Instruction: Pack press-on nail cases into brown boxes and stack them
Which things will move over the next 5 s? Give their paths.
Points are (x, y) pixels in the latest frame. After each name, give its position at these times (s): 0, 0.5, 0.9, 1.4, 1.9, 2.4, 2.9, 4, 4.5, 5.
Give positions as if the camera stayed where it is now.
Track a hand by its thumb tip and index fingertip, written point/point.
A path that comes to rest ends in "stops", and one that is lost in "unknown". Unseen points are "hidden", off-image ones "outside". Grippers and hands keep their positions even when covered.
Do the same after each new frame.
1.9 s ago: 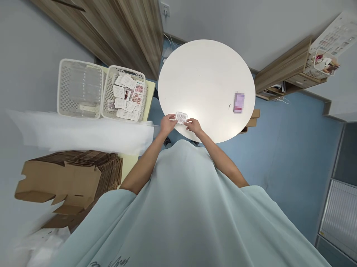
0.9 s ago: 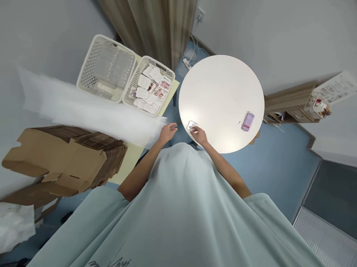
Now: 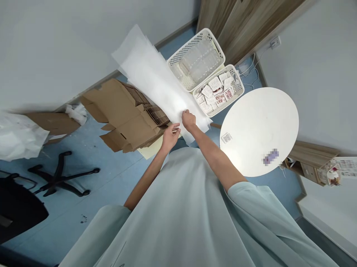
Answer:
small press-on nail case: (226, 138) (226, 138) (226, 138) (226, 138) (226, 138) (226, 138) hidden (239, 145) (238, 145) hidden
white foam wrapping sheet: (159, 85) (165, 88) (174, 92) (249, 133) (258, 144) (253, 128) (247, 119) (253, 127) (255, 128) (248, 121)
left hand: (180, 129)/(181, 124) (181, 119)/(177, 112) (197, 112)/(186, 103) (253, 132)/(262, 126) (274, 149)/(284, 150) (262, 132)/(267, 133) (237, 139)/(238, 130) (233, 148)/(237, 141) (233, 149)/(238, 140) (234, 142)/(232, 140)
right hand: (183, 117)/(182, 116) (192, 119)/(191, 120) (228, 130)/(227, 132) (260, 163)/(259, 165) (257, 165)/(257, 167) (248, 148)/(246, 147) (244, 139)/(242, 138) (244, 155)/(243, 156) (244, 155)/(244, 153) (232, 148)/(231, 144)

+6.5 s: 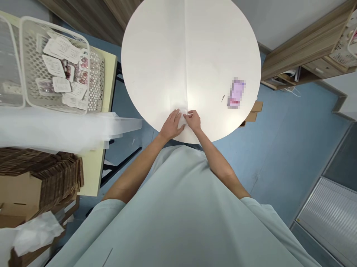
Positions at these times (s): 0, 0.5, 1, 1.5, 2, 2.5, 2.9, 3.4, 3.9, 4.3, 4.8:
white foam wrapping sheet: (177, 67) (177, 66) (175, 62) (174, 62) (175, 64) (178, 81) (176, 77) (175, 76) (177, 92) (175, 89) (175, 89)
left hand: (184, 125)/(183, 113) (178, 127)/(183, 116) (179, 116)/(177, 113) (173, 110)/(171, 106) (175, 110)/(180, 102) (183, 126)/(178, 117) (176, 115)/(174, 118) (178, 111)/(179, 102) (182, 131)/(179, 119) (175, 120)/(174, 120) (176, 114)/(176, 106)
right hand: (184, 114)/(188, 113) (193, 120)/(186, 113) (186, 113)/(185, 112) (185, 107)/(186, 107) (182, 114)/(178, 103) (182, 127)/(182, 119) (184, 114)/(185, 113) (184, 110)/(177, 103) (184, 131)/(181, 121) (185, 117)/(185, 116) (183, 112)/(178, 107)

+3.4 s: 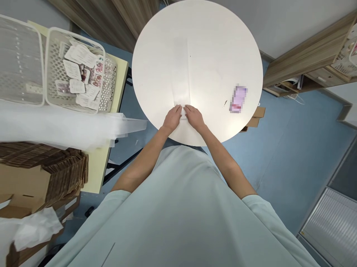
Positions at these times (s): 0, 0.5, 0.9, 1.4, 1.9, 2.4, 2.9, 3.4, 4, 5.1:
white foam wrapping sheet: (181, 82) (181, 96) (180, 93) (179, 94) (184, 109) (183, 103) (183, 104) (184, 115) (184, 112) (190, 109)
left hand: (182, 114)/(183, 106) (185, 133)/(182, 122) (178, 122)/(177, 123) (179, 117)/(179, 109) (181, 137)/(183, 126) (179, 120)/(177, 122) (181, 121)/(183, 114) (181, 135)/(182, 127) (178, 118)/(177, 122) (190, 118)/(191, 112)
right hand: (187, 114)/(181, 107) (186, 133)/(184, 124) (188, 120)/(188, 119) (186, 115)/(181, 110) (186, 136)/(184, 127) (188, 118)/(188, 117) (186, 124)/(184, 115) (186, 134)/(184, 126) (187, 115)/(186, 111) (198, 112)/(196, 108)

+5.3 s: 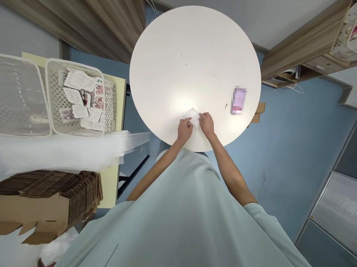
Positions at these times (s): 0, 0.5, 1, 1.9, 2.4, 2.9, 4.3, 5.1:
white foam wrapping sheet: (192, 116) (162, 119) (154, 120) stops
brown folding cardboard box: (33, 214) (33, 214) (33, 214) (55, 189) (62, 185) (71, 181) (174, 118) (191, 114)
left hand: (191, 125)/(192, 119) (159, 124)/(159, 118) (146, 133)/(148, 126) (72, 212)/(70, 205) (63, 212)/(76, 201) (70, 211)/(79, 203) (166, 157)/(185, 153) (178, 135)/(188, 131)
right hand: (201, 119)/(198, 114) (165, 124)/(167, 121) (162, 130)/(164, 125) (112, 197)/(115, 189) (70, 221)/(67, 213) (87, 205)/(93, 201) (211, 146)/(211, 139) (211, 133)/(211, 128)

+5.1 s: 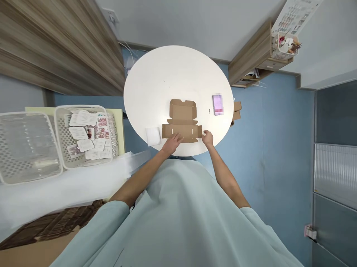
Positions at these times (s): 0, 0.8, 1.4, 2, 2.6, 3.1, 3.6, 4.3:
left hand: (176, 145)/(183, 139) (168, 139)/(173, 138) (169, 136)/(172, 128) (171, 135)/(169, 134) (172, 135)/(171, 135) stops

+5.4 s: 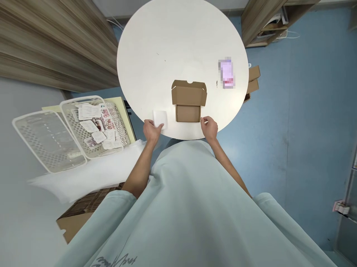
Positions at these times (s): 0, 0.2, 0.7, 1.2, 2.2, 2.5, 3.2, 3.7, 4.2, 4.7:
white foam wrapping sheet: (160, 119) (163, 118) (183, 121) (189, 114) (187, 113) (187, 113) hidden hidden hidden hidden
brown folding cardboard box: (189, 104) (189, 104) (189, 104) (189, 104) (189, 102) (189, 102) (192, 103) (193, 108) stops
left hand: (162, 125)/(154, 122) (162, 123)/(156, 119) (180, 121)/(179, 115) (183, 112)/(181, 105) (175, 93)/(162, 82) (181, 95)/(170, 80) (182, 108)/(183, 96) (182, 117)/(182, 107) unknown
right hand: (202, 117)/(200, 121) (192, 118)/(190, 119) (190, 118)/(189, 113) (195, 112)/(194, 112) (204, 95)/(211, 89) (199, 94)/(205, 87) (204, 108)/(204, 97) (205, 119)/(205, 111) (202, 124)/(201, 120) (203, 122)/(199, 120)

